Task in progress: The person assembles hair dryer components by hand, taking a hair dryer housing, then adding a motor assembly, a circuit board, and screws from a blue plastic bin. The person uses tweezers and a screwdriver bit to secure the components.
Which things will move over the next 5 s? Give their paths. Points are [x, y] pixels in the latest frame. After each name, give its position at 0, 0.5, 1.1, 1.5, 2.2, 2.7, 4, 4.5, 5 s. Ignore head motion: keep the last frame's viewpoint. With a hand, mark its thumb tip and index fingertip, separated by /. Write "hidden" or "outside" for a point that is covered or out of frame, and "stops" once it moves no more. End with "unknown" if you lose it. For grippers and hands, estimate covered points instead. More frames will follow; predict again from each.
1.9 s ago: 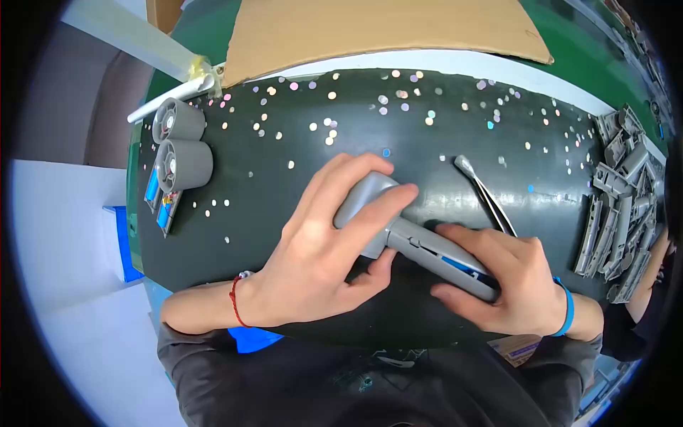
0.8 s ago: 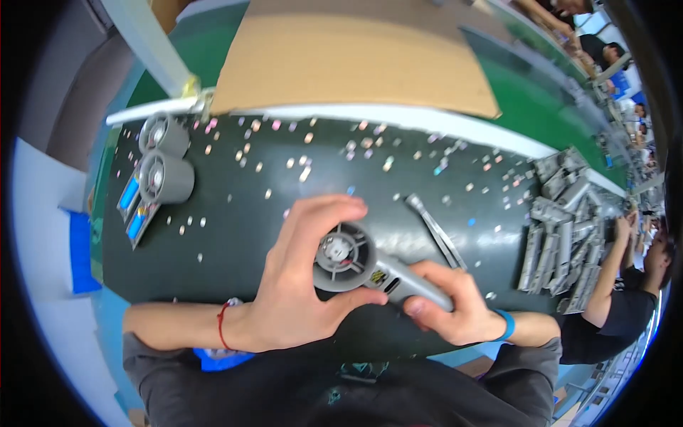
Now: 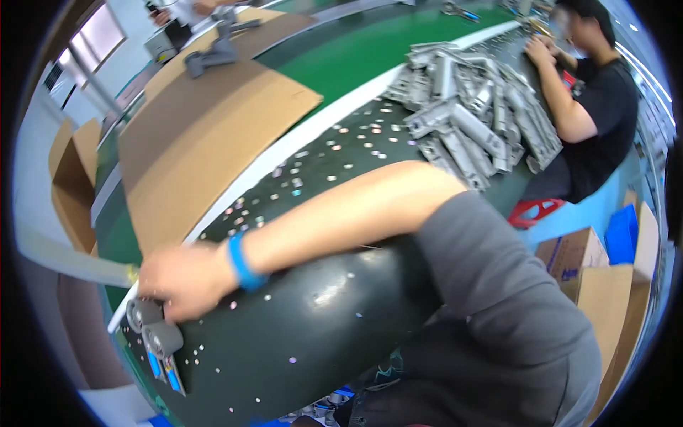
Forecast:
gray hair dryer body with blue battery: [165, 350] [183, 346] [287, 296] [312, 297] [307, 301] [313, 295] stops
gray plastic handle cover: hidden hidden hidden hidden [397, 144] [362, 87] [348, 191] stops
left hand: outside outside [311, 410]/[293, 399] [326, 400]/[299, 394] [315, 324]/[301, 296] [334, 310]/[315, 282] [334, 310]/[321, 300] [327, 309]/[303, 298] [329, 309]/[304, 293]
right hand: [175, 319]/[154, 297] [211, 339]/[180, 318] [326, 335]/[297, 320] [396, 169]/[373, 146] [406, 130]/[388, 128] [357, 75]/[348, 66] [365, 289]/[358, 283] [361, 272]/[340, 260] [355, 260]/[338, 260]

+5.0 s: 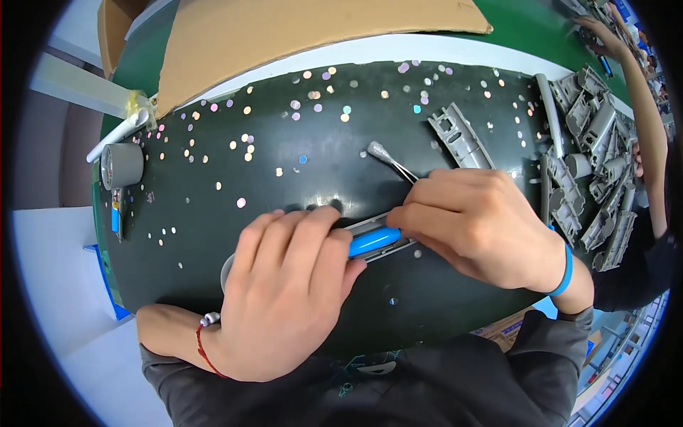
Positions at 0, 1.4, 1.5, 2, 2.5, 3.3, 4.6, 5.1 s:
gray hair dryer body with blue battery: [344, 250] [328, 252] [330, 249] [332, 254] [326, 257] [329, 263] [327, 256] [333, 259]
left hand: [352, 272]/[337, 240] [332, 265]/[339, 244] [333, 265]/[343, 244] [321, 269]/[324, 255] [319, 262]/[309, 253] [321, 275]/[323, 251] [309, 269]/[320, 226] [313, 264]/[330, 190]
right hand: [418, 232]/[402, 222] [412, 251]/[396, 230] [409, 248]/[398, 224] [392, 247]/[379, 227] [389, 257]/[386, 242] [405, 270]/[403, 257] [367, 260]/[338, 235] [367, 257]/[336, 241]

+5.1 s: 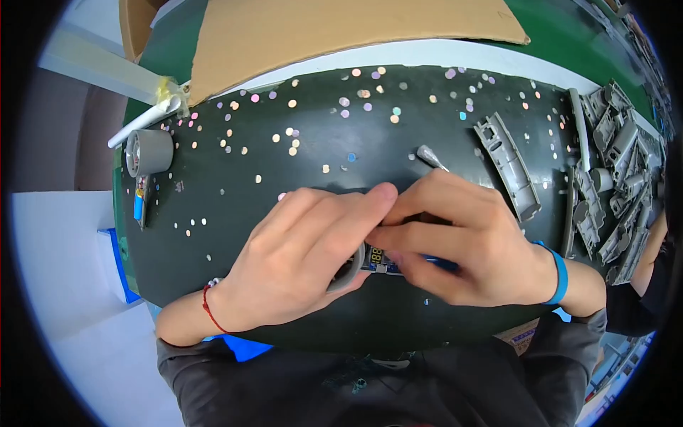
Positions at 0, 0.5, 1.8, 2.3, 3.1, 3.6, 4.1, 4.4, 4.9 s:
gray hair dryer body with blue battery: [378, 258] [372, 277] [368, 268] [379, 267] [325, 267] [332, 255] [274, 277] [251, 285] outside
gray plastic handle cover: [508, 167] [508, 167] [422, 253] [430, 255] [403, 267] [401, 255] [373, 273] [356, 281] outside
left hand: [349, 262]/[380, 191] [348, 264]/[388, 196] [356, 267]/[365, 216] [357, 274]/[359, 232] [338, 258]/[366, 222] [336, 257]/[366, 221] [384, 268]/[330, 165] [378, 255]/[332, 170] [248, 155]/[212, 93]
right hand: [406, 258]/[380, 241] [416, 270]/[396, 239] [413, 278]/[390, 238] [442, 282]/[435, 212] [415, 283]/[414, 226] [426, 273]/[421, 222] [408, 271]/[415, 276] [406, 266]/[408, 269] outside

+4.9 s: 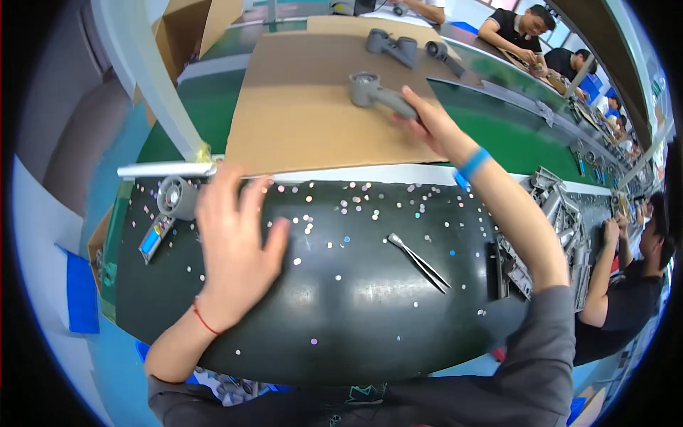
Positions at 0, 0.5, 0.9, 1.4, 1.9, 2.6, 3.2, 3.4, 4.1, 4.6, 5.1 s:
gray hair dryer body with blue battery: [381, 96] [409, 63] hidden hidden hidden hidden hidden hidden hidden hidden hidden
gray hair dryer body with blue battery: [169, 213] [225, 248] [288, 275] [326, 292] [331, 296] [321, 290] [332, 287] [334, 288] [323, 279] [321, 277] [341, 293]
gray plastic handle cover: [397, 104] [419, 69] hidden hidden hidden hidden hidden hidden hidden hidden hidden
gray plastic handle cover: hidden [500, 264] [506, 268] [475, 319] [419, 309] stops
left hand: [271, 226]/[263, 175] [233, 197]/[194, 217] [261, 308]/[291, 250] [328, 315]/[333, 282] [343, 315]/[335, 300] [324, 295]/[324, 286] [334, 298]/[331, 283] [335, 299]/[332, 284] [327, 284]/[322, 278] [321, 282]/[321, 275] [346, 327]/[346, 271]
right hand: [404, 91]/[396, 105] [404, 281]/[398, 248] [496, 266]/[498, 245] [489, 308]/[459, 279] [384, 297]/[375, 287] [362, 301]/[371, 289] [382, 294]/[375, 280] [383, 293]/[376, 283] [359, 294]/[367, 285] [357, 292]/[368, 285] [392, 297]/[384, 276]

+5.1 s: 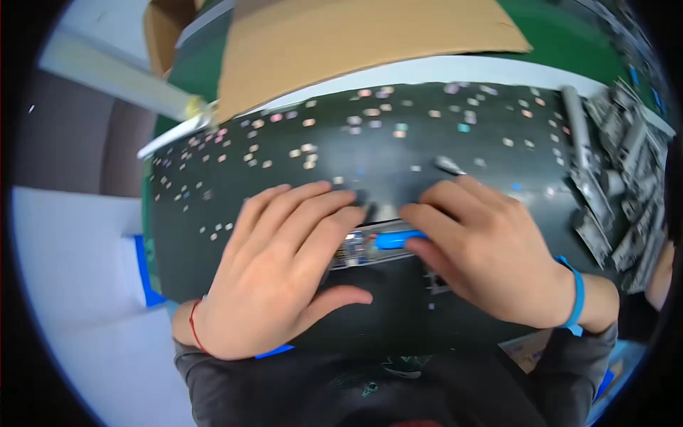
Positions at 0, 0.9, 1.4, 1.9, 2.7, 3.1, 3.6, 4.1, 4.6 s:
gray hair dryer body with blue battery: [354, 248] [319, 254] [263, 269] [307, 262] [316, 256] [303, 245] [302, 226] [309, 230] [315, 230]
gray plastic handle cover: [444, 281] [467, 275] [423, 247] [403, 252] [400, 260] [400, 244] [384, 242] [378, 241] [377, 241]
left hand: [362, 293]/[355, 219] [344, 267]/[374, 255] [361, 265]/[382, 212] [365, 275]/[368, 227] [376, 281]/[372, 230] [359, 264]/[359, 211] [334, 244]/[353, 205] [331, 246]/[355, 211] [354, 249]/[355, 209]
right hand: [429, 250]/[416, 222] [480, 288]/[469, 254] [448, 275]/[431, 222] [426, 274]/[392, 228] [427, 285]/[398, 233] [416, 280]/[420, 236] [425, 273]/[418, 214] [427, 264]/[426, 220] [423, 263]/[422, 225]

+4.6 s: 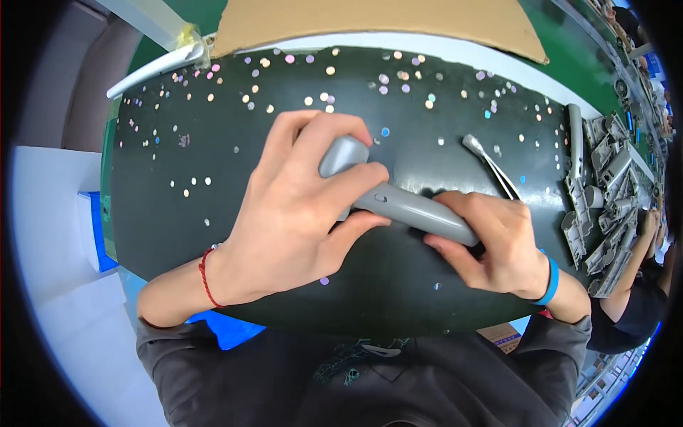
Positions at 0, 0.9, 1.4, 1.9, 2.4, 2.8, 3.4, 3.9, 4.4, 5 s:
gray hair dryer body with blue battery: [381, 196] [385, 198] outside outside outside outside hidden hidden hidden hidden
gray hair dryer body with blue battery: hidden hidden [655, 120] [655, 120] [632, 62] [416, 241] [387, 247] [413, 250] [394, 259] [340, 258]
gray plastic handle cover: [418, 217] [428, 233] outside outside outside outside hidden hidden hidden hidden
left hand: [361, 223]/[379, 180] [405, 234]/[369, 93] [361, 191]/[341, 87] [356, 215]/[370, 150] [368, 218]/[386, 152] [396, 260]/[436, 213] [396, 277]/[410, 239] [420, 268]/[409, 251] [423, 254]/[408, 244] [416, 242]/[406, 235]
right hand: [430, 245]/[439, 206] [419, 261]/[411, 235] outside [591, 59]/[593, 63] [612, 68]/[608, 74] [491, 245]/[466, 229] [464, 278]/[466, 267] [470, 254]/[481, 231] [483, 257]/[474, 237] [448, 284]/[457, 263]

